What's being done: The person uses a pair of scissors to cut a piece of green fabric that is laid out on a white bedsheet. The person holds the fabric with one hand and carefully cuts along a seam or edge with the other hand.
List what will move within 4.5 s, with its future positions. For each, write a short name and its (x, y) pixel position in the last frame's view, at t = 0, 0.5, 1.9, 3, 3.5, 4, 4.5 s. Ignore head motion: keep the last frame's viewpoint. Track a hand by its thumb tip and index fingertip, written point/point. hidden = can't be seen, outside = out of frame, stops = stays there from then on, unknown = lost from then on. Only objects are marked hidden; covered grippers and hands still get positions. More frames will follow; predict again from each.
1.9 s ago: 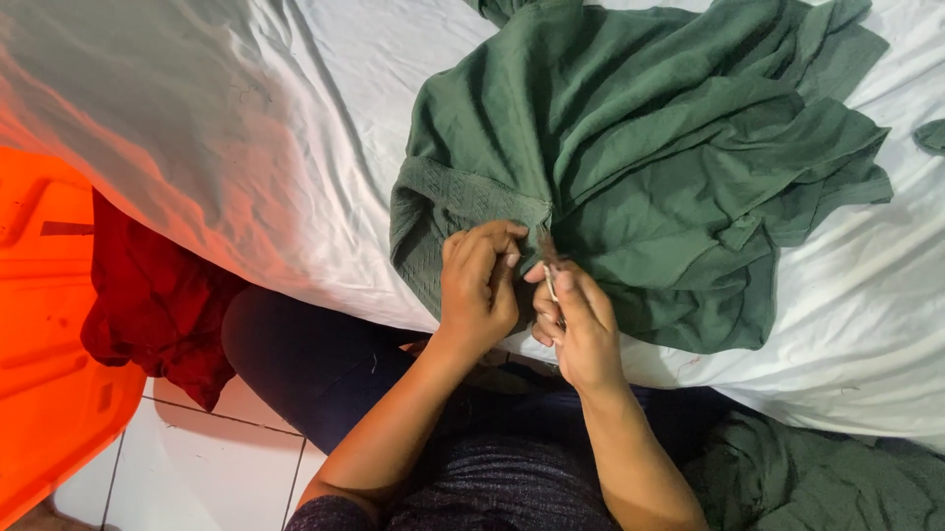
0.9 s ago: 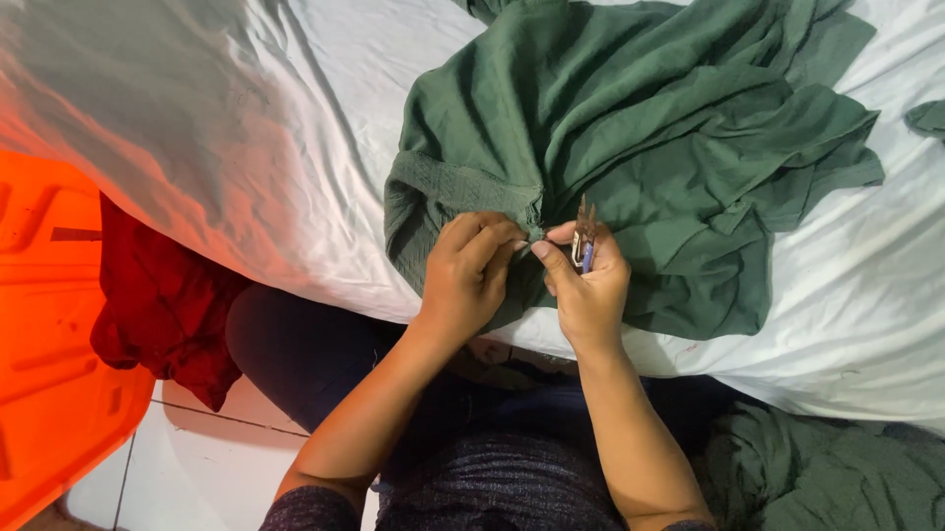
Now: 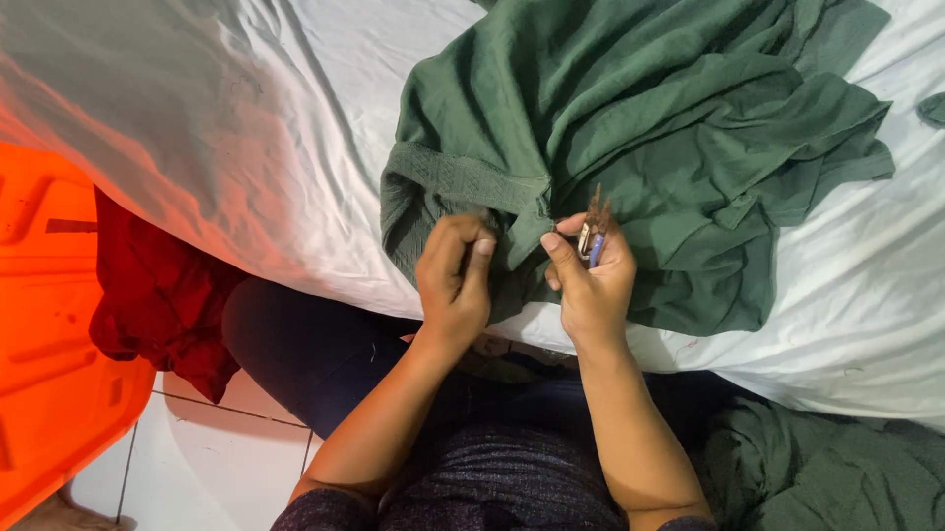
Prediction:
green garment with ribbed band: (626, 152) (629, 151) (632, 139) (628, 139) (623, 135) stops
small thread snip scissors: (594, 230) (601, 229) (594, 240) (580, 297) (557, 300) (593, 280) (589, 254)
left hand: (482, 232)/(492, 243) (520, 245)/(519, 247) (527, 246)/(529, 249) (529, 244)/(533, 253) (528, 243)/(535, 258) (521, 252)/(531, 265) (507, 241)/(512, 227)
right hand: (550, 232)/(563, 232) (554, 232)/(569, 230) (547, 258)/(567, 245) (592, 297)/(554, 301) (569, 290)/(539, 302) (607, 277)/(569, 277) (549, 270)/(556, 262)

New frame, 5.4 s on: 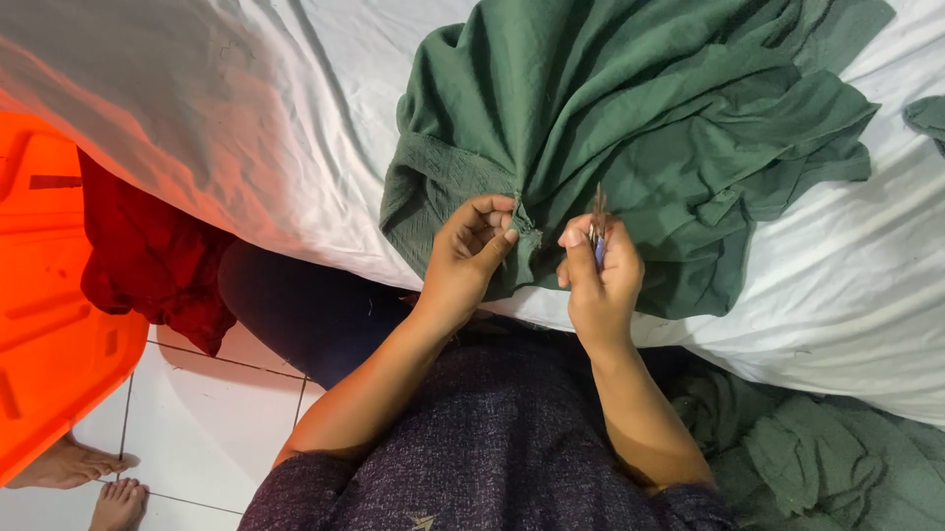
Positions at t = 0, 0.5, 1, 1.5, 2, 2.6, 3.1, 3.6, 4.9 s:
green garment with ribbed band: (617, 140) (615, 139) (614, 140) (612, 138) (611, 139) (606, 136) (598, 136) (586, 134) (583, 132)
small thread snip scissors: (598, 229) (592, 234) (558, 235) (542, 246) (551, 251) (530, 287) (522, 260) (511, 253) (511, 249)
left hand: (513, 229)/(513, 203) (510, 229)/(510, 203) (508, 228)/(521, 207) (504, 232)/(509, 203) (504, 224)/(506, 225) (499, 219)/(504, 226) (503, 225)/(508, 232) (479, 225)/(485, 232) (480, 221)/(485, 246)
right hand: (573, 225)/(559, 240) (579, 225)/(569, 240) (548, 224)/(545, 235) (515, 237)/(526, 237) (527, 237)/(530, 241) (540, 287)/(509, 285) (532, 264)/(507, 264) (521, 253)/(498, 259) (521, 241)/(499, 257)

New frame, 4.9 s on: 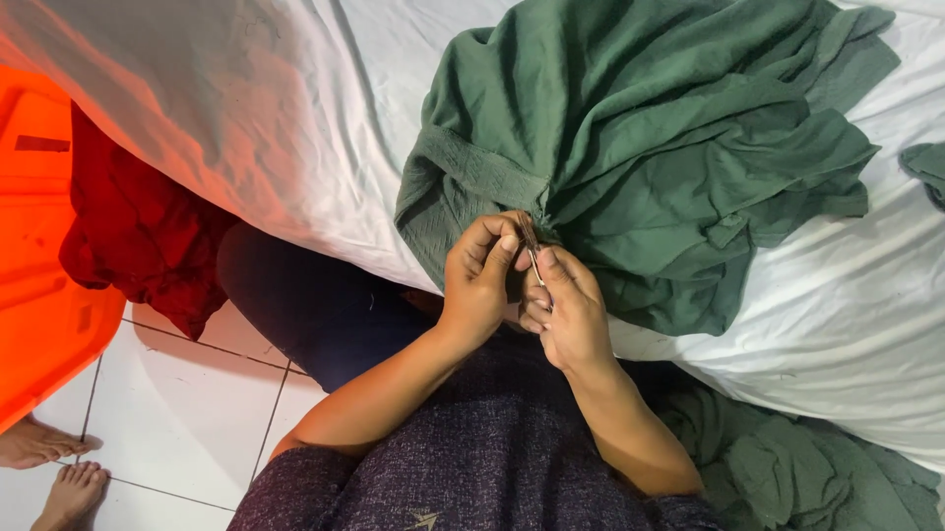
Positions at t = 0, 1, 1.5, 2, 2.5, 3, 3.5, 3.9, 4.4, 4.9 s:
green garment with ribbed band: (626, 148) (630, 145) (643, 151) stops
small thread snip scissors: (533, 255) (616, 247) (601, 224) (602, 244) (586, 246) (598, 238) (591, 243) (605, 244) (578, 241) (576, 243)
left hand: (512, 225)/(515, 250) (515, 256)/(517, 278) (535, 256)/(524, 212) (552, 240)/(545, 210) (538, 235)/(537, 205) (540, 233)/(538, 210) (546, 236)/(550, 220) (539, 236)/(542, 217) (539, 236)/(542, 218) (547, 227)/(546, 218)
right hand: (545, 248)/(519, 262) (574, 244)/(592, 225) (567, 232)/(569, 231) (558, 242)/(577, 230) (557, 233)/(573, 233) (581, 225)/(574, 236) (575, 231)/(571, 239) (588, 240)/(571, 244) (553, 245)/(551, 242) (552, 248)/(549, 246)

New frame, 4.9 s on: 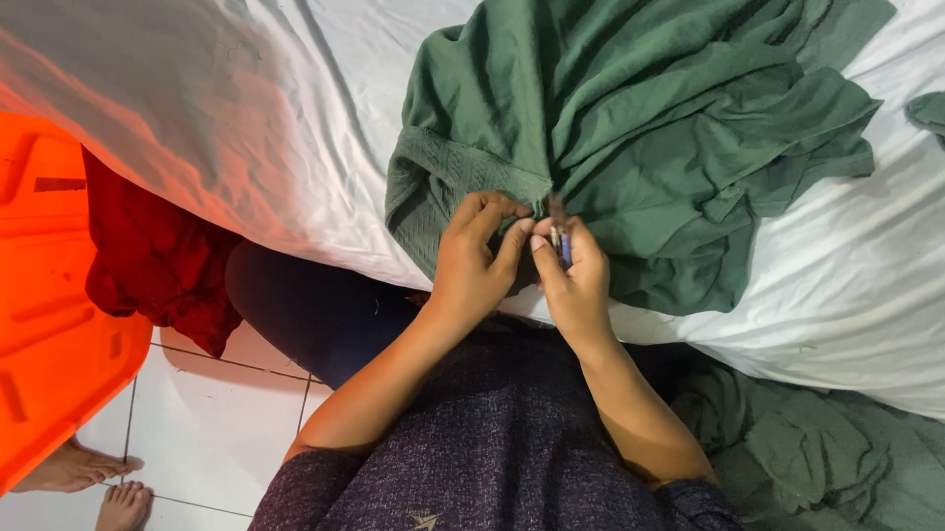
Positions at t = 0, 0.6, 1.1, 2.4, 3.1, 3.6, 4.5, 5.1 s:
small thread snip scissors: (561, 233) (560, 228) (568, 234) (537, 271) (530, 250) (524, 245) (527, 236) (608, 225)
left hand: (527, 219)/(526, 210) (521, 221)/(527, 217) (515, 211)/(515, 216) (516, 221)/(515, 225) (511, 224)/(512, 229) (509, 226)/(509, 236) (504, 227)/(505, 236) (545, 297)/(531, 301)
right hand: (538, 240)/(535, 238) (533, 237)/(536, 228) (536, 237)/(547, 237) (546, 280)/(520, 288) (542, 255)/(523, 265) (533, 247)/(517, 259) (539, 242)/(522, 260) (578, 233)/(574, 227)

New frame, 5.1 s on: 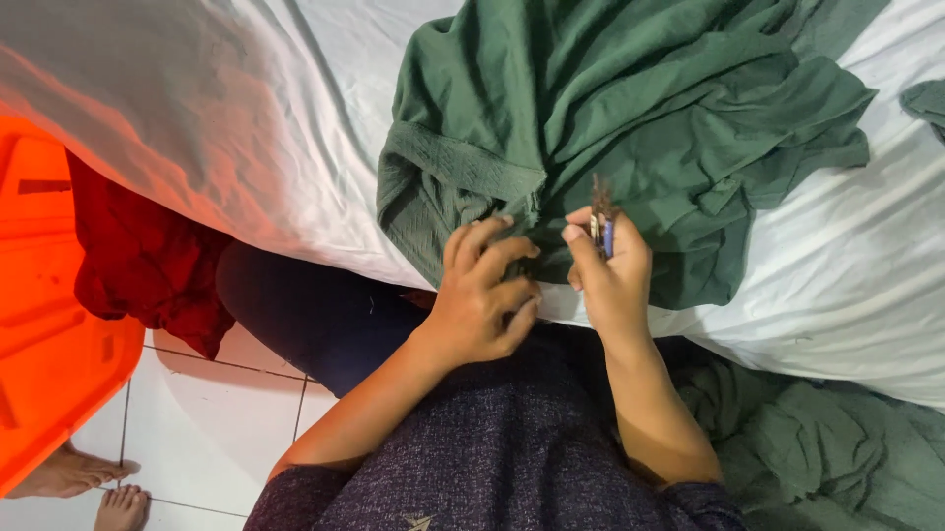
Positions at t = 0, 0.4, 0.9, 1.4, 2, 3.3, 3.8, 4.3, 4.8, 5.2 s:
green garment with ribbed band: (614, 128) (625, 132) (625, 132) (621, 131) (624, 133) (635, 133) (636, 127) (632, 124) (627, 128) (623, 127)
small thread snip scissors: (602, 220) (578, 206) (598, 218) (548, 219) (519, 262) (502, 237) (560, 242) (580, 192) (587, 211) (584, 202)
left hand: (540, 294)/(526, 299) (537, 258)/(532, 230) (508, 214)/(511, 208) (518, 209)/(517, 192) (490, 201)/(495, 205) (481, 201)/(491, 211) (489, 213)/(498, 228) (515, 239)/(514, 221) (528, 227)/(521, 186) (515, 219)/(516, 180)
right hand: (572, 229)/(568, 223) (543, 224)/(552, 216) (557, 222)/(563, 222) (524, 229)/(524, 219) (530, 258)/(502, 262) (510, 223)/(491, 237) (569, 240)/(537, 238) (536, 205)/(547, 198) (541, 221)/(553, 212) (541, 212)/(554, 202)

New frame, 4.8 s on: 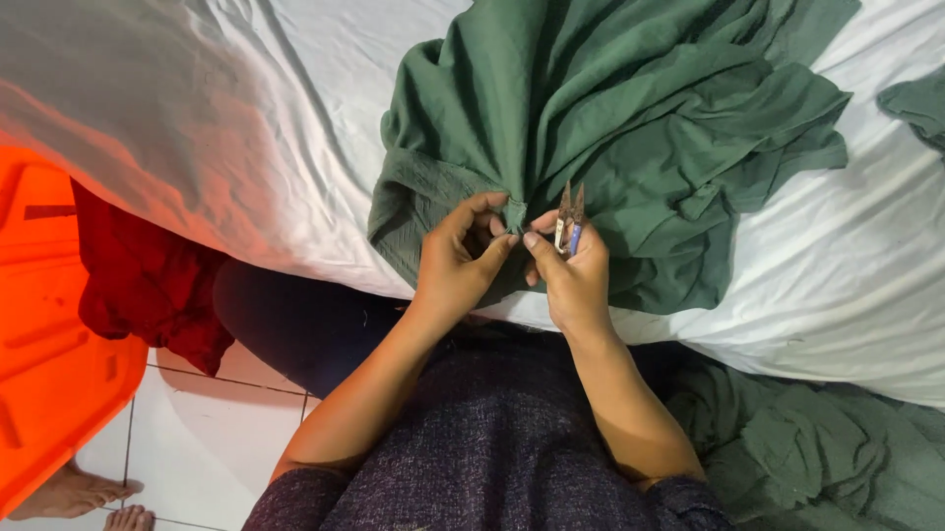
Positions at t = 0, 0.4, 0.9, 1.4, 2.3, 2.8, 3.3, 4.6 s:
green garment with ribbed band: (602, 140) (598, 139) (596, 141) (591, 141) (589, 141) (590, 143) (592, 142) (577, 140)
small thread snip scissors: (569, 221) (566, 213) (561, 214) (552, 223) (547, 220) (542, 234) (531, 252) (523, 238)
left hand: (511, 238)/(503, 199) (497, 231)/(496, 193) (510, 212)/(505, 208) (513, 221)/(519, 209) (483, 210)/(486, 185) (501, 207)/(506, 202) (482, 204)/(488, 204) (479, 211)/(487, 225)
right hand: (525, 232)/(536, 223) (524, 223)/(537, 213) (528, 215)/(534, 209) (540, 209)/(538, 219) (509, 225)/(527, 216) (510, 221)/(524, 229) (541, 256)/(513, 257) (534, 230)/(505, 234)

